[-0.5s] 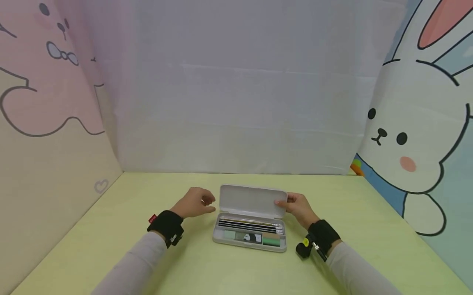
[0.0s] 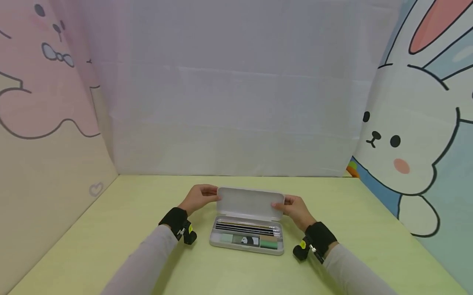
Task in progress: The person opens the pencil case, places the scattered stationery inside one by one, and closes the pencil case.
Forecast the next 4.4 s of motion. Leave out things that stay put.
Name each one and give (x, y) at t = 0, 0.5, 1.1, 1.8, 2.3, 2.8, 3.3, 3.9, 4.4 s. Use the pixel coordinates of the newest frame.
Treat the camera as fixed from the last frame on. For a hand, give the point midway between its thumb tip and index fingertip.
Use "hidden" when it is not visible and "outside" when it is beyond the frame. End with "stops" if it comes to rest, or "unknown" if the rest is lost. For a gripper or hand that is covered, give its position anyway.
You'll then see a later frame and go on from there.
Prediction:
white plastic pencil case: (248, 222) (246, 221) (241, 220) (238, 217) (238, 217) (238, 218) (238, 227) (238, 232) (238, 232)
left hand: (218, 195) (223, 197) (217, 197) (212, 195) (213, 196) (213, 185) (215, 201) (216, 225) (216, 230)
right hand: (271, 203) (270, 202) (264, 200) (261, 199) (260, 196) (263, 184) (260, 200) (259, 222) (259, 228)

